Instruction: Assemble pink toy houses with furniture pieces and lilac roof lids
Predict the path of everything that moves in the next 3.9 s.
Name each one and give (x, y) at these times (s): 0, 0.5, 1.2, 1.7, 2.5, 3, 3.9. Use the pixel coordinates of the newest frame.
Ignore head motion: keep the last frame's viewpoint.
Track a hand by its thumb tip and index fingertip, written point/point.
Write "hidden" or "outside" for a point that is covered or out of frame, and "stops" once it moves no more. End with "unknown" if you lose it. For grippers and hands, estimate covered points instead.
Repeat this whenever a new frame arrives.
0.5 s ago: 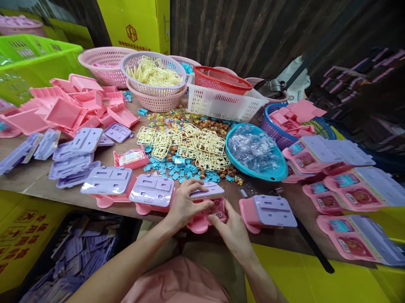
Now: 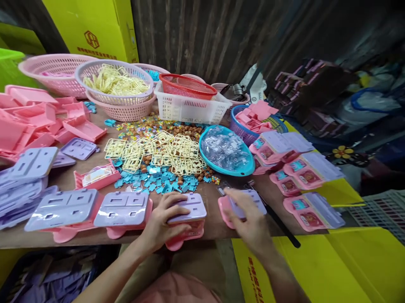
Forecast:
pink toy house with lilac roof: (186, 218) (197, 209) (191, 212) stops
pink toy house with lilac roof: (244, 206) (230, 208) stops
pink toy house with lilac roof: (123, 213) (123, 213) (131, 216) (127, 234) (126, 233) (126, 235) (133, 224)
left hand: (190, 223)/(189, 214) (194, 225)/(204, 209) (129, 224)/(137, 196) (134, 225)/(137, 203) (133, 215)/(139, 200) (131, 219)/(138, 204) (136, 210)/(143, 200)
right hand: (226, 204)/(223, 189) (249, 189)/(241, 181) (260, 194)/(266, 188) (153, 234)/(153, 221) (148, 222)/(149, 211) (153, 220)/(158, 204) (198, 175)/(200, 173)

